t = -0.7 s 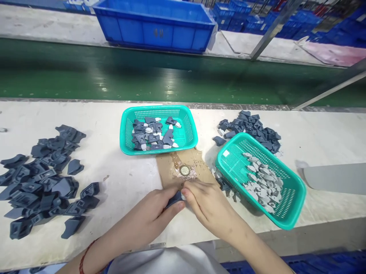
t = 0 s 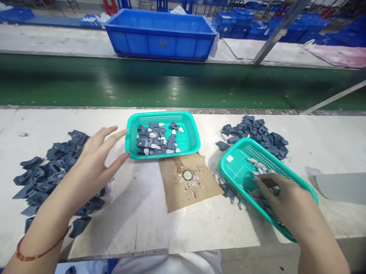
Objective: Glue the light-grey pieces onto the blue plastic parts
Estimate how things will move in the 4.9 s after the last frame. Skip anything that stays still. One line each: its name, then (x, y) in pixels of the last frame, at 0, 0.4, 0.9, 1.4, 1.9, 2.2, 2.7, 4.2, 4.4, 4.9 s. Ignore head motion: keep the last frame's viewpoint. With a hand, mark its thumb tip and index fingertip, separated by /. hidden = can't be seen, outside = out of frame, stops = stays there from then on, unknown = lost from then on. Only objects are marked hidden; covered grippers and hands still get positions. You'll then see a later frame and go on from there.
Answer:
blue plastic part: (95, 192) (94, 193) (103, 182) (147, 191) (167, 194) (170, 195) (167, 197) (171, 206) stops
light-grey plastic piece: hidden (218, 179) (205, 175) (200, 174) (196, 176) (193, 178) (196, 178) (183, 198) (180, 200) (183, 201)
left hand: (127, 152)/(127, 133) (107, 192)/(110, 179) (108, 187)/(108, 180) (152, 193)/(154, 186) (169, 198)/(173, 192) (170, 200)/(173, 192) (171, 199)/(169, 190) (173, 205)/(172, 194) (171, 205)/(176, 197) (173, 205)/(179, 209)
right hand: (255, 180)/(256, 184) (218, 174)/(215, 175) (201, 166)/(203, 177) (195, 174)/(194, 173) (194, 178)/(190, 178) (192, 179)/(191, 183) (193, 178)/(193, 181) (179, 195)/(177, 197) (178, 197)/(177, 199) (179, 201)/(179, 211)

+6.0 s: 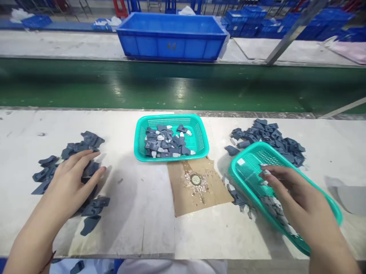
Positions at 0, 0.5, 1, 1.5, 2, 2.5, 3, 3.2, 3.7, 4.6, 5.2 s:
blue plastic part: (95, 169) (94, 168) (156, 196) (167, 199) (170, 198) (173, 202) (174, 199) (174, 200) (174, 198) (179, 213) hidden
light-grey plastic piece: (266, 174) (205, 178) (197, 177) (199, 178) (201, 179) (204, 181) (193, 202) (188, 202) (184, 199) (187, 210) hidden
left hand: (104, 165)/(101, 155) (98, 169)/(94, 161) (163, 202)/(163, 192) (173, 199)/(176, 192) (177, 201)/(178, 193) (178, 204)/(178, 191) (177, 198)/(178, 197) (178, 199)/(179, 198) (179, 198)/(180, 197) (187, 213)/(186, 225) (162, 158)/(157, 136)
right hand: (264, 175)/(261, 173) (206, 171)/(210, 185) (199, 177)/(202, 186) (199, 177)/(201, 186) (199, 177)/(201, 185) (205, 174)/(207, 186) (196, 193)/(197, 206) (191, 196)/(191, 208) (185, 196)/(186, 208) (186, 197)/(186, 213) (263, 183)/(255, 178)

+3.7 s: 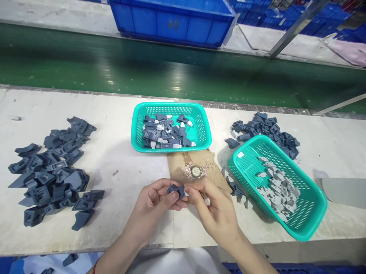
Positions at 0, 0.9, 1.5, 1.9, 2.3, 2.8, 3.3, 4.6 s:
blue plastic part: (176, 191) (181, 206) hidden hidden hidden hidden hidden hidden
light-grey plastic piece: (186, 192) (190, 203) hidden hidden hidden hidden hidden hidden
blue plastic part: hidden hidden hidden hidden hidden (79, 152) (155, 183) (173, 193)
light-grey plastic piece: hidden hidden hidden hidden (222, 178) (207, 172) (205, 170) hidden
left hand: (182, 191)/(180, 189) (189, 206)/(188, 217) (163, 148)/(157, 124) (108, 150)/(105, 135) (88, 151)/(75, 138) (81, 151)/(78, 148) (158, 183)/(156, 176) (180, 197)/(177, 188)
right hand: (188, 188)/(188, 201) (191, 190)/(188, 206) (260, 175)/(252, 171) (260, 175)/(253, 173) (223, 166)/(216, 175) (208, 166)/(202, 168) (207, 166)/(204, 168) (199, 172)/(199, 179)

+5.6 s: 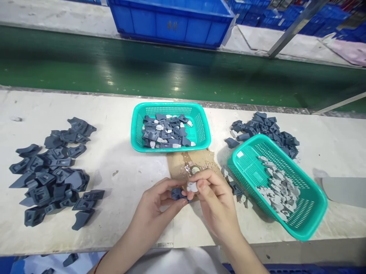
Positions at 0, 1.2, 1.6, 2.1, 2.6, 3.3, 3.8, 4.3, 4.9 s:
blue plastic part: (178, 194) (177, 200) (176, 201) (177, 203) (169, 155) hidden hidden hidden hidden
light-grey plastic piece: (192, 186) (186, 198) (186, 197) (187, 198) (180, 147) hidden hidden hidden hidden
blue plastic part: hidden hidden hidden hidden hidden hidden (76, 143) (118, 161) (177, 187)
light-grey plastic piece: hidden hidden hidden hidden hidden hidden hidden (241, 178) (213, 165)
left hand: (188, 197)/(189, 188) (185, 199)/(187, 207) (188, 206)/(186, 201) (189, 204)/(182, 218) (180, 162)/(177, 152) (87, 145)/(79, 130) (86, 141)/(86, 138) unknown
right hand: (199, 180)/(192, 181) (190, 196)/(186, 206) (188, 191)/(186, 197) (188, 196)/(189, 210) (246, 181)/(241, 184) (250, 192)/(245, 191) (256, 187)/(255, 188) (245, 174)/(236, 171) (218, 160)/(211, 163)

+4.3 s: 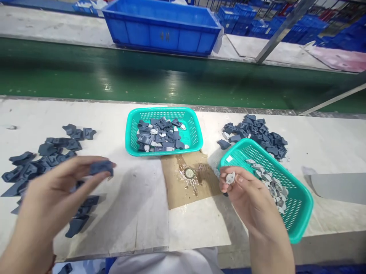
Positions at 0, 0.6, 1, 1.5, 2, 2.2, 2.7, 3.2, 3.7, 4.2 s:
blue plastic part: (113, 166) (171, 189) (176, 190) (176, 191) (177, 192) (176, 192) (172, 191) (167, 190) (167, 190) (173, 192)
light-grey plastic piece: (230, 178) (205, 167) (198, 169) (194, 171) (195, 172) (195, 172) (196, 173) (184, 189) (179, 188) (183, 188)
right hand: (233, 174)/(226, 172) (209, 162)/(203, 165) (201, 163)/(199, 168) (196, 169)/(197, 177) (194, 171)/(193, 177) (195, 171)/(194, 177) (197, 170)/(198, 178) (187, 181)/(190, 195) (181, 186)/(180, 195) (184, 184)/(187, 196)

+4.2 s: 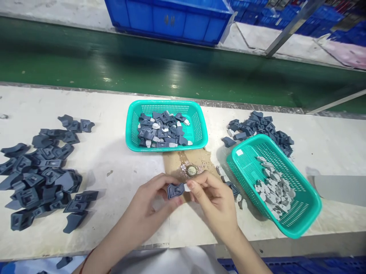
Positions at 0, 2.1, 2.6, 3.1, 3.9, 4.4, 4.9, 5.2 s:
blue plastic part: (87, 126) (87, 129) (122, 157) (173, 198) (176, 195) (175, 195) (173, 192) (174, 191)
light-grey plastic piece: hidden hidden hidden hidden (260, 173) (211, 174) hidden hidden
left hand: (185, 196)/(184, 190) (94, 127)/(90, 124) unknown

